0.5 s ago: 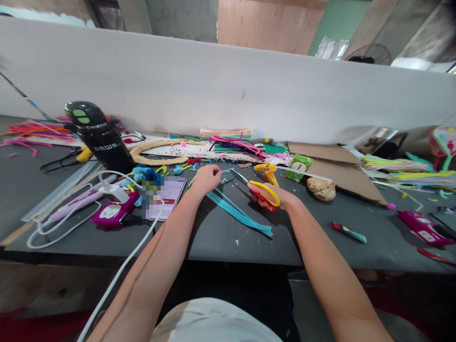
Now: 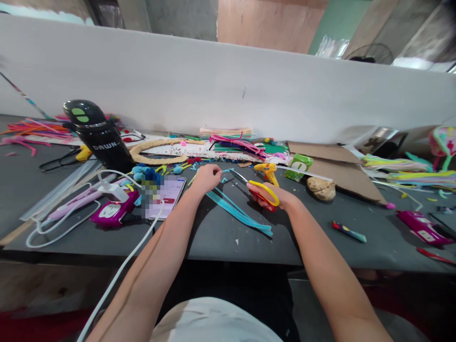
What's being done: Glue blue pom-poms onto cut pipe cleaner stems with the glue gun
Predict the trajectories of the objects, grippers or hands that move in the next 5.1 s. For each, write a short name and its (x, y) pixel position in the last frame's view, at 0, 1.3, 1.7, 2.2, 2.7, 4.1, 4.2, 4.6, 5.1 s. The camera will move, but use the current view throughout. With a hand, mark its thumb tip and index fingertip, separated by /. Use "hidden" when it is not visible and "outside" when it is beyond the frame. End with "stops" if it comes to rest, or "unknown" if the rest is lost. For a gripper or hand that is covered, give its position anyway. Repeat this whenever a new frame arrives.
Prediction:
yellow and red handled scissors: (255, 187) (250, 187) (250, 187) (255, 188) (255, 187) (248, 188) (248, 189) (250, 189) (231, 173)
left hand: (221, 172)/(222, 176) (216, 180)/(215, 181) (215, 174)/(214, 176) (217, 171)/(218, 174) (219, 172)/(220, 175) (219, 180)/(218, 182) (219, 180)/(218, 182) (216, 170)/(215, 173) (239, 165)/(237, 177)
right hand: (248, 185)/(256, 200) (241, 185)/(254, 197) (242, 186)/(254, 198) (250, 185)/(257, 201) (249, 185)/(257, 201) (241, 187)/(254, 199) (240, 187)/(254, 199) (244, 188)/(255, 201) (229, 178)/(231, 178)

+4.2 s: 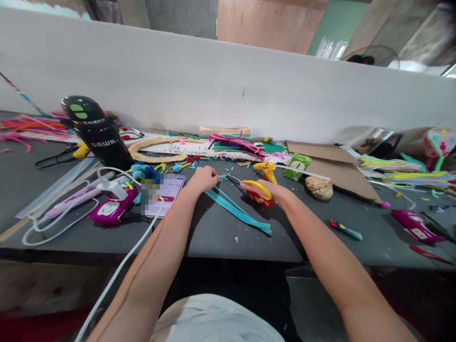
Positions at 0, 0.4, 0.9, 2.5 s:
yellow and red handled scissors: (248, 187) (250, 188) (231, 171) (256, 182)
short light blue pipe cleaner stem: (222, 177) (219, 166) hidden hidden
left hand: (219, 179)/(217, 181) (216, 169)/(214, 172) (239, 163)/(236, 175) unknown
right hand: (240, 185)/(253, 197) (244, 186)/(254, 200) (229, 176)/(231, 177) (256, 183)/(266, 185)

